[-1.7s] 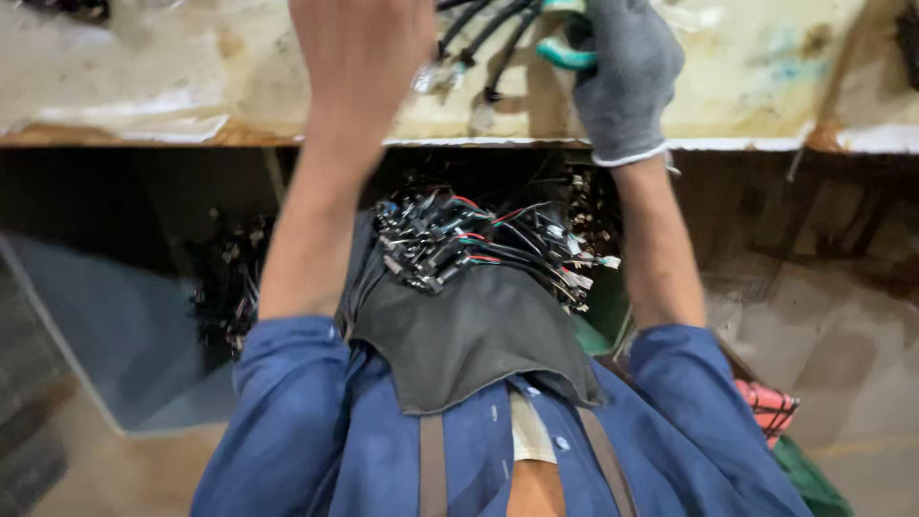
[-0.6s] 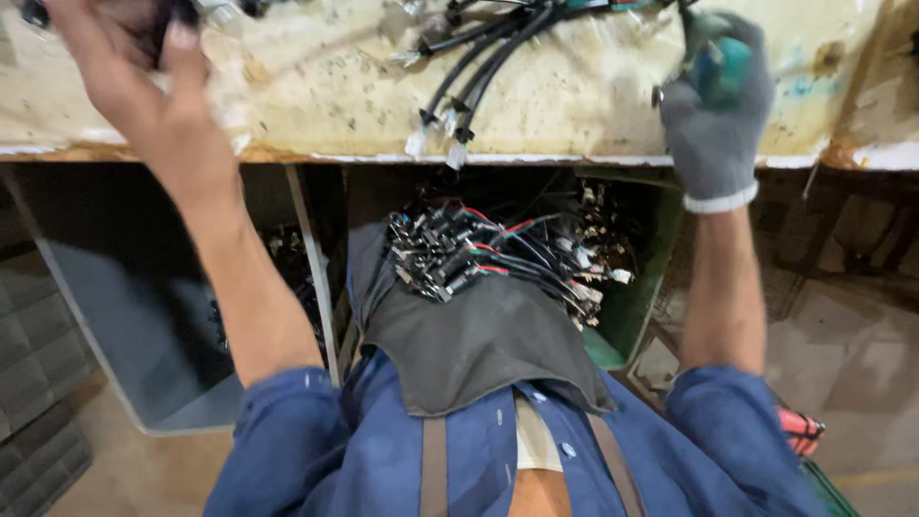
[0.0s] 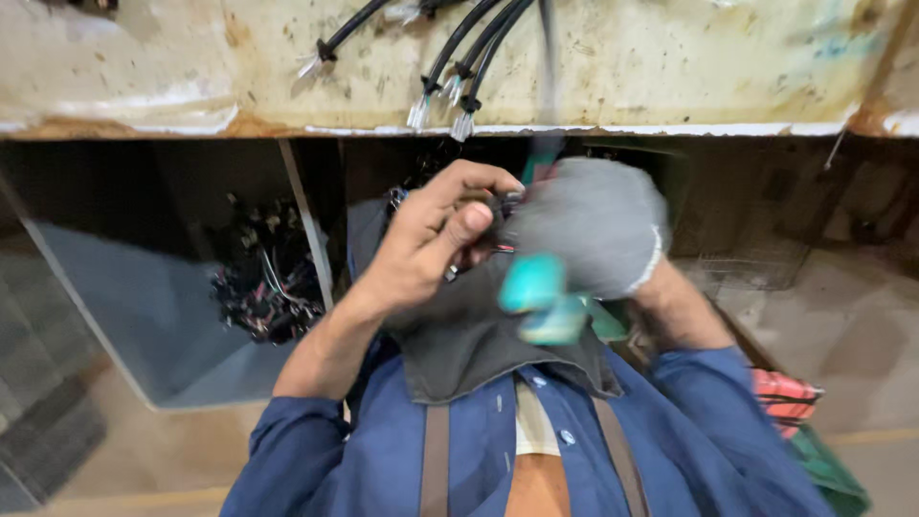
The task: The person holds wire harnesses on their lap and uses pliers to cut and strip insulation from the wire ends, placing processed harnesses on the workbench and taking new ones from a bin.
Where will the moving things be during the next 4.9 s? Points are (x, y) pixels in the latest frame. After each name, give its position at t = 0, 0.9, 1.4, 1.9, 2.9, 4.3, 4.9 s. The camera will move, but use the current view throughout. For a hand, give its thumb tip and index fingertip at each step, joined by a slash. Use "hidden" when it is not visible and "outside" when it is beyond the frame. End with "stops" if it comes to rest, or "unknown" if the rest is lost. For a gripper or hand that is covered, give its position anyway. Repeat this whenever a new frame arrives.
teal-handled pliers: (543, 294) (743, 79) (584, 133) (580, 75) (572, 229) (588, 118) (593, 178)
black wire harness: (547, 86) (532, 221) (535, 260) (535, 260) hidden hidden hidden
black wire harness: hidden hidden outside outside (466, 68) hidden hidden
black wire harness: hidden hidden hidden hidden hidden (485, 32) (413, 165)
black ignition lock barrel: hidden hidden hidden hidden hidden outside (487, 200)
left hand: (482, 198)/(501, 182) (520, 270)/(550, 206) unknown
right hand: (530, 221)/(535, 230) (648, 55)/(654, 59) (597, 106)/(591, 86) (562, 87)/(577, 53) (528, 221)/(530, 208) (575, 110)/(610, 88) (530, 201)/(525, 185)

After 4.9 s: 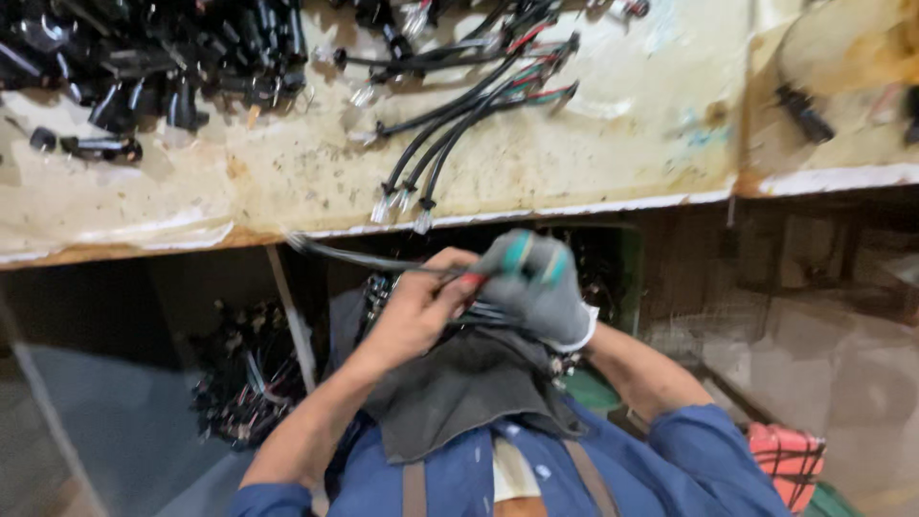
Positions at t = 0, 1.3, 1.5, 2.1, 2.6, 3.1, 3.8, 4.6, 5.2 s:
teal-handled pliers: (531, 258) (514, 178) (550, 143) (493, 335) (626, 252) (482, 161) (590, 268) (553, 183) (564, 160)
black wire harness: (452, 111) (432, 123) (447, 115) (479, 200) (451, 196) (494, 205) (555, 217) hidden hidden
black wire harness: hidden hidden hidden hidden hidden hidden hidden (485, 93) (490, 129)
black ignition lock barrel: hidden hidden (302, 77) (464, 276) (465, 285) (457, 279) (445, 268) hidden hidden
right hand: (483, 283)/(476, 270) (516, 183)/(528, 171) (533, 161)/(544, 133) (493, 290)/(494, 279) (557, 256)/(556, 265) (461, 170)/(453, 141) (610, 287)/(596, 264) (553, 176)/(558, 156) (534, 183)/(536, 173)

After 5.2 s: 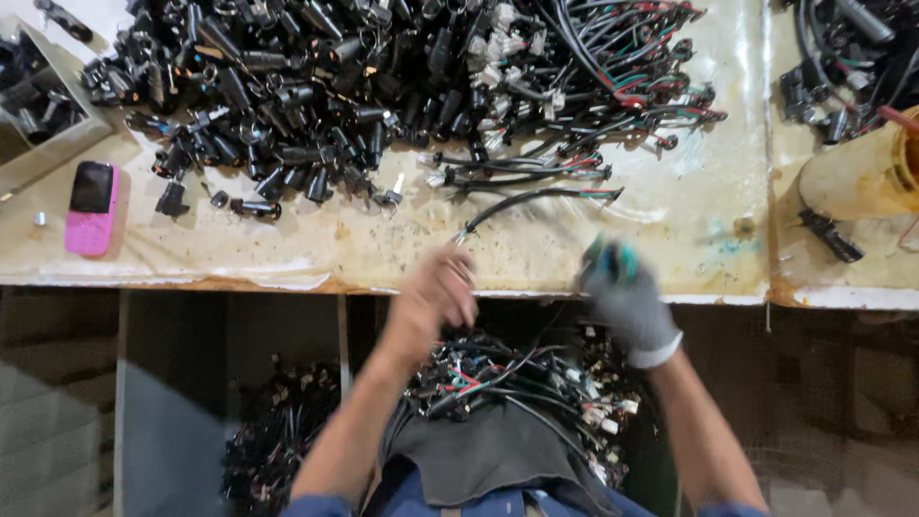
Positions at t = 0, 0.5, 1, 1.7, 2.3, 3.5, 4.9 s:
teal-handled pliers: (609, 260) (599, 322) (600, 252) (585, 252) (566, 258) (554, 296) (606, 321)
black wire harness: (546, 230) (441, 294) (485, 294) hidden hidden hidden hidden
black wire harness: (538, 194) (538, 194) (538, 194) (506, 257) (523, 273) (511, 306) (520, 305)
black ignition lock barrel: hidden (494, 334) (529, 361) hidden hidden hidden hidden
black ignition lock barrel: hidden hidden hidden (368, 120) (489, 308) (510, 344) (482, 356)
left hand: (439, 272)/(467, 258) (515, 338)/(519, 322) (525, 371)/(529, 309) (388, 151)/(366, 129) (481, 312)/(505, 293) (497, 361)/(520, 337) (493, 366)/(486, 344)
right hand: (581, 277)/(583, 269) (559, 315)/(559, 312) (566, 267)/(573, 260) (591, 261)/(588, 234) (576, 269)/(580, 248) (528, 324)/(529, 316) (549, 332)/(561, 317)

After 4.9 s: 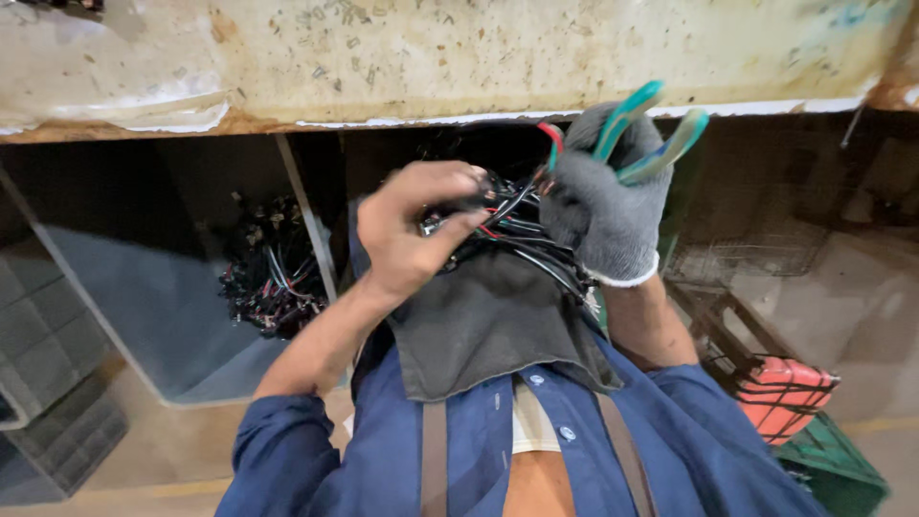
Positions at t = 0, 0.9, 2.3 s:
teal-handled pliers: (642, 139) (540, 236) (577, 117)
black wire harness: (517, 126) (448, 166) hidden
black ignition lock barrel: (462, 201) (475, 218) hidden
left hand: (479, 212)/(467, 185) (482, 214)/(494, 198) outside
right hand: (556, 159)/(575, 134) (507, 224)/(508, 215) (596, 106)/(595, 78)

